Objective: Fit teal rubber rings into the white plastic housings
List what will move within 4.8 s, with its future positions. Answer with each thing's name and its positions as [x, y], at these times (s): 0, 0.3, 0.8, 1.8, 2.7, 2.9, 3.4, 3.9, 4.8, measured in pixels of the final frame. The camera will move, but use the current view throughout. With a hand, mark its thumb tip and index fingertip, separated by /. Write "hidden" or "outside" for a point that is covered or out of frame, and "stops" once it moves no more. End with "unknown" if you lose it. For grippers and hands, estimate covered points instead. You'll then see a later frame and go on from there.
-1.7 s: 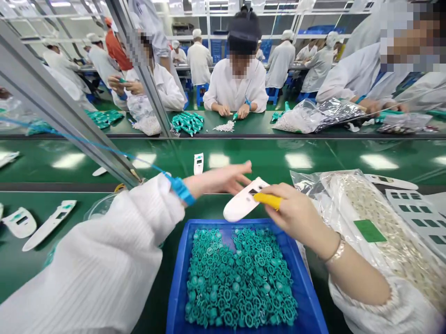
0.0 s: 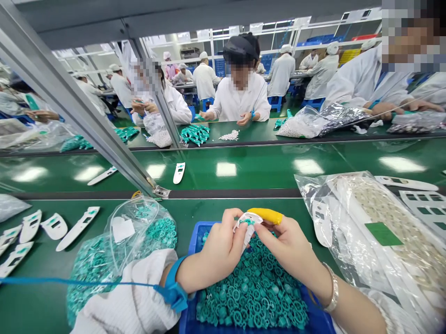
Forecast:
white plastic housing: [247, 228] [226, 180] [206, 168] [80, 171] stops
white plastic housing: hidden hidden [319, 254] [235, 204] [253, 262] [253, 261] [263, 238] [226, 169] [155, 170]
white plastic housing: hidden hidden hidden hidden hidden hidden hidden [317, 270] [238, 232]
teal rubber ring: [249, 222] [235, 169] [216, 170] [174, 171] [174, 171] [174, 171] [174, 171] [174, 171] hidden
teal rubber ring: hidden hidden hidden hidden [258, 230] [253, 232] [267, 235] [223, 207] [158, 166]
left hand: [248, 225]/[247, 219] [231, 172]/[230, 167] [209, 163]/[204, 161] [242, 189]/[244, 186] [265, 236]/[272, 231] [263, 235]/[272, 234] [261, 243]/[265, 230] [229, 162]/[229, 160] [250, 211]/[254, 205]
right hand: [253, 224]/[242, 222] [266, 226]/[255, 211] [305, 223]/[306, 220] [278, 267]/[273, 275] [272, 239]/[265, 233] [272, 240]/[270, 231] [271, 238]/[263, 245] [316, 242]/[305, 228] [270, 233]/[269, 238]

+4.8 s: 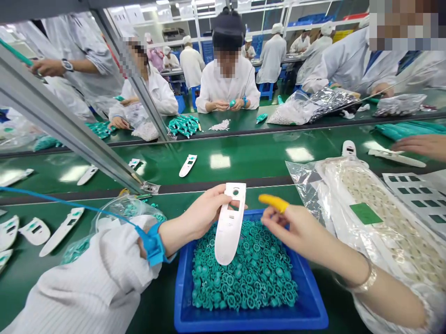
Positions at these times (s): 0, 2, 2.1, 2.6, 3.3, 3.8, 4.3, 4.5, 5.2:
white plastic housing: [230, 223] [239, 230] [233, 234] [247, 223] [249, 220] [229, 219] [181, 161] [184, 164] [110, 174]
white plastic housing: hidden hidden hidden [272, 165] [272, 165] [272, 165] [272, 165] [255, 163] [202, 176]
teal rubber ring: hidden [248, 207] [245, 207] [251, 211] [253, 210] [244, 207] [204, 186] [193, 180] [164, 165]
left hand: [240, 202]/[244, 195] [242, 210]/[250, 199] [242, 206]/[251, 199] [243, 212]/[252, 198] [246, 215]/[254, 194] [241, 200]/[246, 184] [195, 153]/[192, 151] [191, 158]/[187, 156] [223, 174]/[229, 170]
right hand: [260, 221]/[260, 226] [253, 216]/[246, 210] [254, 216]/[241, 211] [256, 213]/[247, 220] [254, 217]/[250, 214] unknown

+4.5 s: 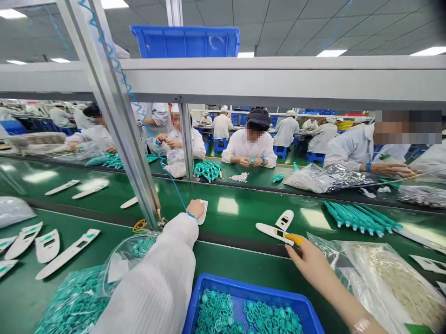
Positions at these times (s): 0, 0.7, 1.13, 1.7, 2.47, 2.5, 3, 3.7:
white plastic housing: [202, 212] [168, 225] stops
white plastic housing: [275, 233] [234, 242] [228, 296] outside outside outside [275, 330] [272, 311]
teal rubber ring: [217, 238] [190, 212] [190, 212] [190, 212] hidden hidden hidden hidden
left hand: [207, 205]/[203, 201] [242, 235]/[247, 231] [242, 265]/[244, 245] [265, 307]/[264, 273] [264, 292]/[263, 281] [264, 292]/[264, 281] [264, 292]/[262, 281] [262, 284]/[261, 274]
right hand: [285, 244]/[283, 238] [270, 268]/[263, 253] [267, 324]/[266, 330] [274, 285]/[275, 285] [267, 293]/[257, 298] [267, 294]/[259, 302] [270, 297]/[261, 307] [269, 295]/[259, 291]

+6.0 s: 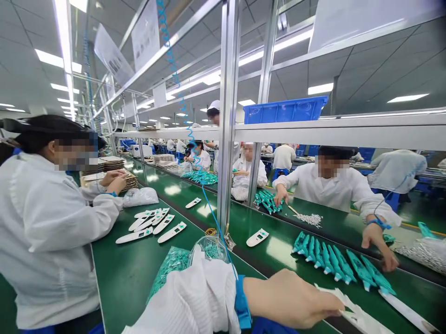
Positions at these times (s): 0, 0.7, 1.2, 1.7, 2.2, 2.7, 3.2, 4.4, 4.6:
white plastic housing: [355, 314] outside outside outside outside outside outside [218, 224] [218, 224]
white plastic housing: [408, 314] [408, 314] [408, 314] [408, 314] [408, 314] [408, 314] [408, 314] [285, 254] [311, 271]
teal rubber ring: hidden outside outside outside outside outside outside [249, 231] [249, 231]
left hand: [329, 313]/[341, 311] outside outside outside outside outside outside [292, 258]/[291, 255] [314, 267]/[319, 268]

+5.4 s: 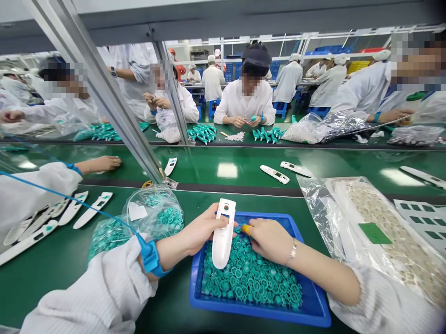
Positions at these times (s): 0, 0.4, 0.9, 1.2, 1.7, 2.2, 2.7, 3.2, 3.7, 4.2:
white plastic housing: [223, 233] [239, 247] [242, 244] [235, 238] [261, 205] [210, 164] [166, 156] stops
white plastic housing: [275, 173] [275, 173] [275, 173] [275, 173] [275, 173] [275, 173] [239, 164] [244, 195] [240, 211] [246, 233]
teal rubber ring: [238, 229] [246, 217] [245, 216] [242, 213] [259, 205] [224, 179] [197, 159] stops
left hand: [232, 223]/[231, 210] [254, 238]/[254, 220] [256, 227]/[262, 220] [249, 217]/[258, 214] [254, 211]/[253, 206] [212, 157]/[208, 155] [233, 173]/[235, 171] [244, 199]/[245, 194] [239, 208]/[241, 199] [255, 228]/[257, 219]
right hand: [254, 236]/[250, 236] [256, 221]/[254, 218] [256, 220]/[257, 215] [256, 223]/[253, 210] [262, 212]/[256, 198] [285, 224]/[276, 211] [255, 236]/[252, 241] [256, 231]/[257, 237] [264, 241]/[260, 246] [271, 219]/[264, 213]

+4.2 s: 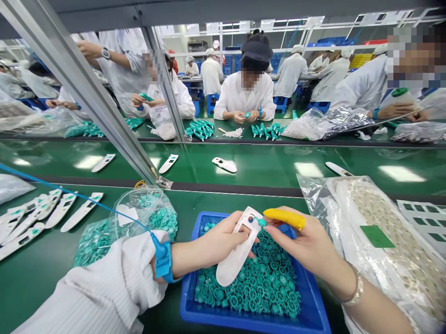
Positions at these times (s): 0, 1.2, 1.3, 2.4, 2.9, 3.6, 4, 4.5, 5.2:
white plastic housing: [239, 247] [255, 218] [258, 213] [267, 196] [217, 140] [195, 163] stops
white plastic housing: [224, 164] [224, 164] [224, 164] [224, 164] [224, 164] [211, 145] [227, 205] [240, 262] [239, 261]
white plastic housing: [339, 170] [339, 170] [339, 170] [339, 170] [282, 162] [263, 191] [259, 194] stops
teal rubber ring: [261, 222] [257, 217] [260, 213] [269, 191] hidden hidden [200, 162] stops
teal rubber ring: hidden hidden hidden hidden hidden hidden [243, 233] [255, 229] [247, 228]
left hand: [251, 235]/[253, 224] [253, 218]/[252, 215] [254, 214]/[253, 211] [261, 204]/[260, 201] [228, 147]/[225, 144] [215, 143]/[214, 140] [242, 193]/[241, 188] [250, 238]/[254, 232] [253, 234]/[259, 233]
right hand: [268, 225]/[261, 220] [261, 220]/[253, 220] [262, 218]/[253, 213] [268, 205]/[261, 202] [274, 162]/[277, 158] [261, 187]/[260, 185] [256, 237]/[253, 245] [264, 232]/[256, 230] [260, 235]/[255, 235]

